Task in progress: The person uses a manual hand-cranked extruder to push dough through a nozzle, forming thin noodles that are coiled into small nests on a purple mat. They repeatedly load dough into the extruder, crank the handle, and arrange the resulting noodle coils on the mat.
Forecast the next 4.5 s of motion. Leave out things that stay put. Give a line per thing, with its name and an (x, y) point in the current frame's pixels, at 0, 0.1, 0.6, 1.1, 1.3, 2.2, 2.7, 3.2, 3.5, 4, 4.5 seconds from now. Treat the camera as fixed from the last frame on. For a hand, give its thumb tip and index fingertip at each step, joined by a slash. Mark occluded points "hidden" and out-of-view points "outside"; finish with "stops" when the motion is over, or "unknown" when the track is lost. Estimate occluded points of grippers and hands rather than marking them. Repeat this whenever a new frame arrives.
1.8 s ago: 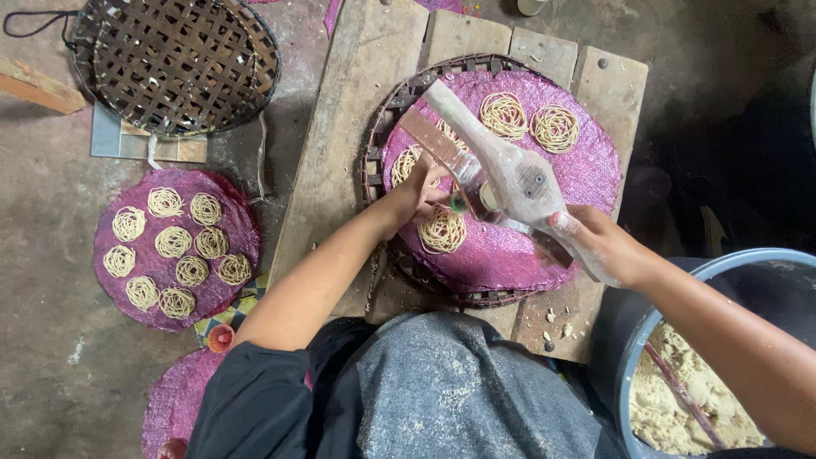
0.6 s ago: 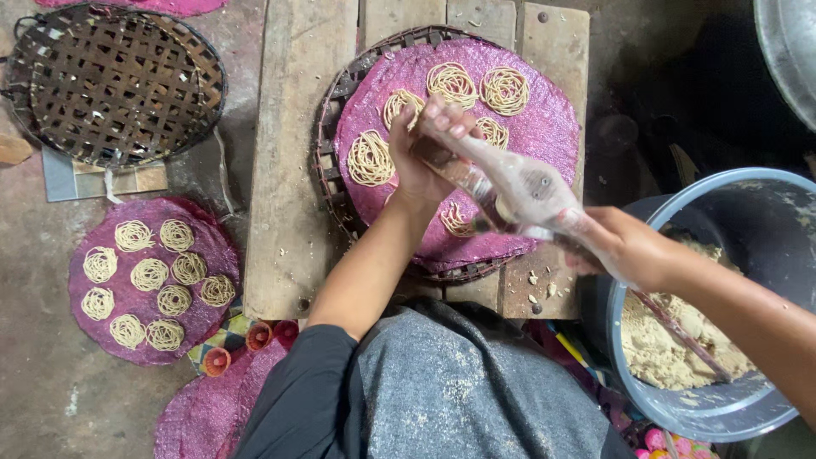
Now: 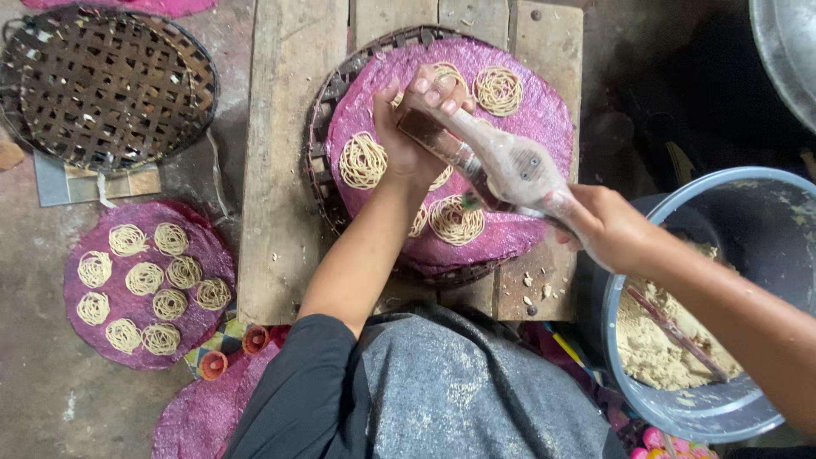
wooden press handle with white plunger: (520, 168) (516, 170) (524, 170) (557, 157) (538, 154) (567, 137) (593, 125) (589, 112) (584, 116) (592, 108) (599, 97)
wooden press handle with green-tipped barrel: (487, 186) (484, 184) (491, 173) (524, 176) (508, 166) (536, 150) (560, 133) (561, 127) (557, 132) (564, 129) (569, 109)
left hand: (391, 81)/(421, 98) (393, 75)/(439, 96) (442, 189)/(436, 161) (438, 52)/(471, 78) (429, 53)/(457, 81) (452, 42)/(494, 60) (497, 134)/(494, 118) outside/(507, 37) (481, 5)/(502, 47) (486, 6)/(506, 41) (525, 40)/(550, 90)
right hand: (547, 196)/(552, 218) (549, 197)/(535, 204) (551, 197)/(537, 193) (596, 182)/(575, 220) (570, 185)/(557, 207) (591, 162)/(577, 188) (615, 159)/(591, 159) (620, 144)/(604, 164) (609, 142)/(594, 158) (619, 128)/(614, 157) (623, 124)/(613, 145)

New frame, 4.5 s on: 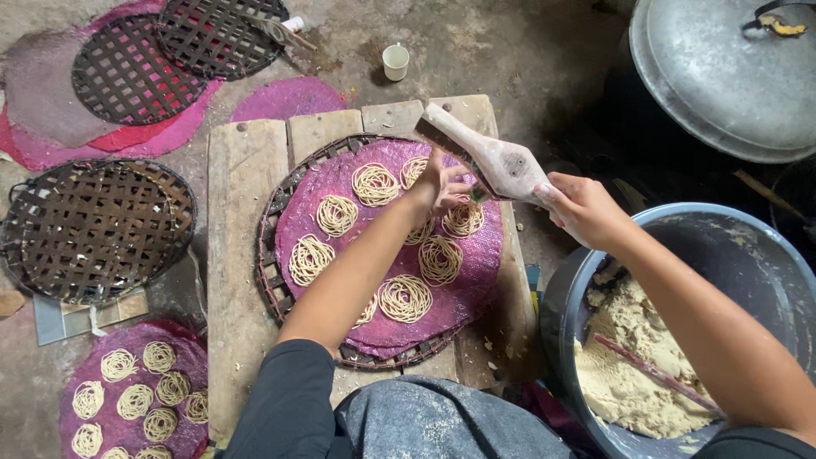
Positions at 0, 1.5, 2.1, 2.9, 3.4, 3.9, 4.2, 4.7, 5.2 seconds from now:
wooden press handle with white plunger: (510, 168) (534, 172) (467, 186) (454, 187) stops
wooden press handle with green-tipped barrel: (488, 182) (505, 175) (488, 184) (473, 184) stops
round purple mat: (389, 246) (389, 246) (330, 255) (334, 251) (352, 234) (290, 235) (101, 352) outside outside
left hand: (438, 132)/(478, 163) (290, 229)/(283, 223) (219, 258)/(224, 256) (209, 276)/(203, 275) (218, 268)/(207, 258) (120, 304)/(129, 285) outside outside outside
right hand: (538, 186)/(540, 203) (528, 235)/(504, 223) (480, 223)/(504, 212) (435, 224)/(442, 207) (447, 207)/(456, 196) (385, 189)/(395, 183) (176, 290)/(173, 274) (90, 443)/(85, 432) (120, 389)/(92, 377)

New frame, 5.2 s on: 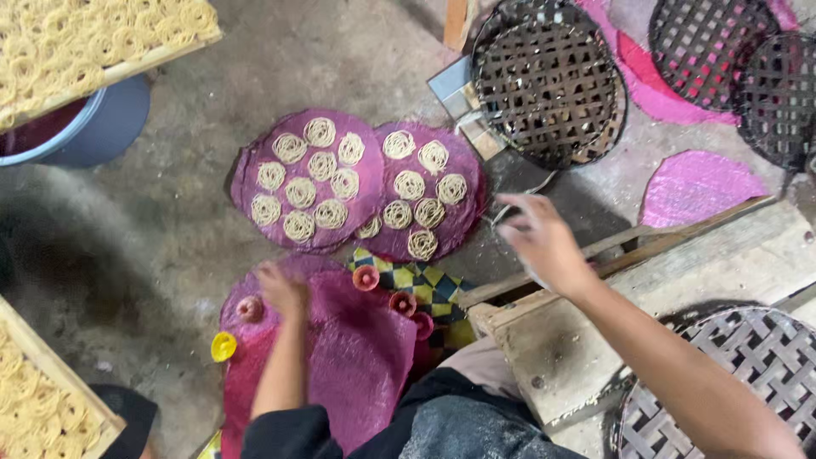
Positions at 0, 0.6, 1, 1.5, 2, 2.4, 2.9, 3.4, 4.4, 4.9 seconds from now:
wooden press handle with green-tipped barrel: outside outside outside outside outside outside outside outside (731, 381) (721, 395)
round purple mat: (342, 357) (362, 396) outside (798, 436) (747, 442) (726, 432) outside stops
left hand: (293, 260)/(263, 243) (358, 320)/(352, 311) (510, 354)/(512, 323) (773, 362)/outside (641, 410)/(686, 387) (658, 429)/(709, 410) outside outside (720, 423)/(721, 409) (715, 452)/(718, 440)
right hand: (504, 228)/(502, 195) (737, 411)/(750, 373) (684, 454)/(728, 389) outside outside outside outside outside outside outside

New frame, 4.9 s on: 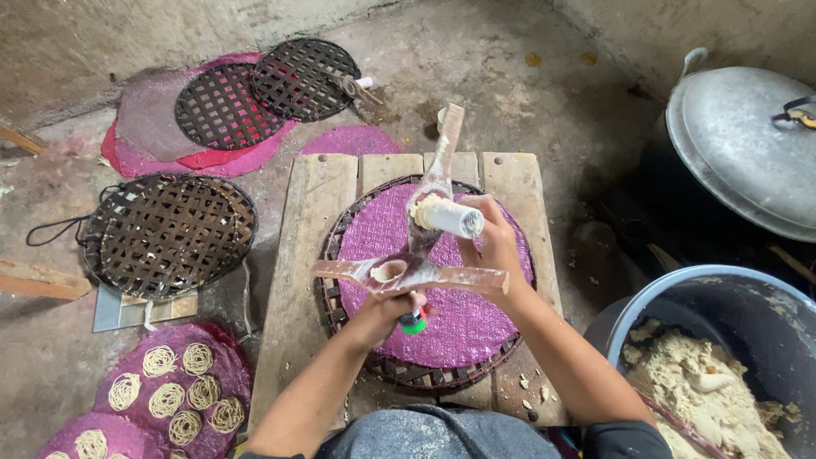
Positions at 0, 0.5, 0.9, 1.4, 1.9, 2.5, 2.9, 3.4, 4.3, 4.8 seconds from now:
wooden press handle with white plunger: (431, 204) (426, 197) (432, 206) (419, 200) (501, 219) (553, 232) (563, 245) (525, 239) (591, 259) (668, 280)
wooden press handle with green-tipped barrel: (390, 274) (404, 272) (419, 281) (410, 263) (470, 278) (504, 280) (512, 291) (478, 290) (533, 304) (613, 318)
reddish stick: (682, 431) (682, 431) (682, 431) (682, 431) (682, 431) (675, 431) (719, 453) stops
small dough scrap: (426, 209) (486, 199) (440, 223) (441, 236) (500, 289) hidden hidden hidden hidden hidden
left hand: (426, 300)/(430, 288) (433, 284)/(430, 260) (442, 295)/(402, 223) (436, 274)/(396, 217) (482, 289)/(486, 266) (503, 304)/(501, 294) (509, 317)/(507, 305) (474, 316)/(472, 306) (542, 335)/(535, 326) (615, 350)/(612, 341)
right hand: (459, 235)/(447, 213) (500, 206)/(491, 191) (449, 226)/(447, 211) (453, 240)/(442, 232) (497, 297)/(471, 279) (709, 451)/(714, 450) (621, 344)/(624, 313) (582, 391)/(570, 373) (592, 318)/(605, 308) (606, 294)/(588, 285)

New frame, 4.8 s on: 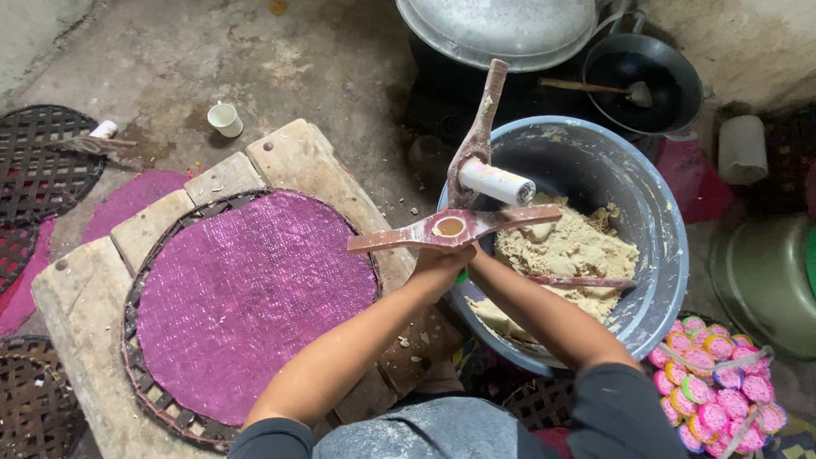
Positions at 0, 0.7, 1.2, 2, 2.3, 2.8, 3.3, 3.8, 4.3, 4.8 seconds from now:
wooden press handle with white plunger: (469, 168) (481, 167) (331, 184) (212, 245) (225, 239) (213, 240) (212, 246) (222, 315) (149, 411) (227, 344)
wooden press handle with green-tipped barrel: (449, 228) (456, 225) (328, 259) (230, 333) (244, 319) (241, 315) (238, 317) (239, 372) (222, 378) (207, 412)
roll of dough: hidden hidden (451, 242) (208, 342) (222, 332) (218, 327) (216, 330) (237, 372) hidden hidden
left hand: (472, 251)/(469, 242) (476, 248)/(468, 217) (344, 254)/(328, 233) (259, 321)/(217, 291) (267, 315)/(223, 286) (258, 302)/(212, 282) (251, 311)/(226, 295) (282, 392)/(272, 349) (255, 378)/(242, 353) outside
right hand: (443, 205)/(428, 206) (465, 220)/(452, 197) (460, 255)/(457, 228) (230, 344)/(194, 345) (244, 328)/(215, 328) (280, 326)/(219, 333) (269, 321)/(227, 335) (219, 306)/(169, 254) (195, 432)/(88, 421) (295, 295)/(332, 330)

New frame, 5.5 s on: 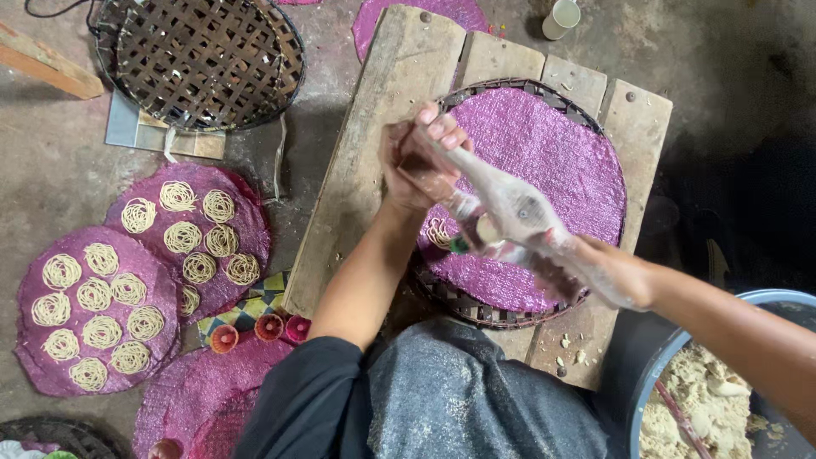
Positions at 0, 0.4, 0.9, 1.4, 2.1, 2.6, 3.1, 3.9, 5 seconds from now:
wooden press handle with white plunger: (523, 210) (510, 206) (526, 180) (553, 168) (499, 137) (502, 129) (515, 114) (711, 220) outside
wooden press handle with green-tipped barrel: (478, 227) (470, 225) (485, 192) (507, 182) (467, 157) (470, 149) (481, 128) (645, 210) (798, 335)
coiled noodle nest: hidden hidden hidden hidden hidden (446, 164) (446, 164) (451, 202) hidden
left hand: (403, 118)/(421, 123) (383, 105)/(409, 115) (441, 117)/(458, 123) (409, 196)/(419, 170) (371, 47)/(407, 59) (367, 34)/(407, 47) (415, 48)/(457, 73) (463, 210)/(470, 175) (524, 236)/(540, 228)
right hand: (554, 233)/(533, 238) (545, 228)/(530, 247) (563, 209)/(542, 218) (581, 203)/(540, 209) (534, 157)/(524, 201) (536, 145)/(534, 190) (549, 135)/(527, 149) (709, 285)/(611, 242) outside/(747, 347)

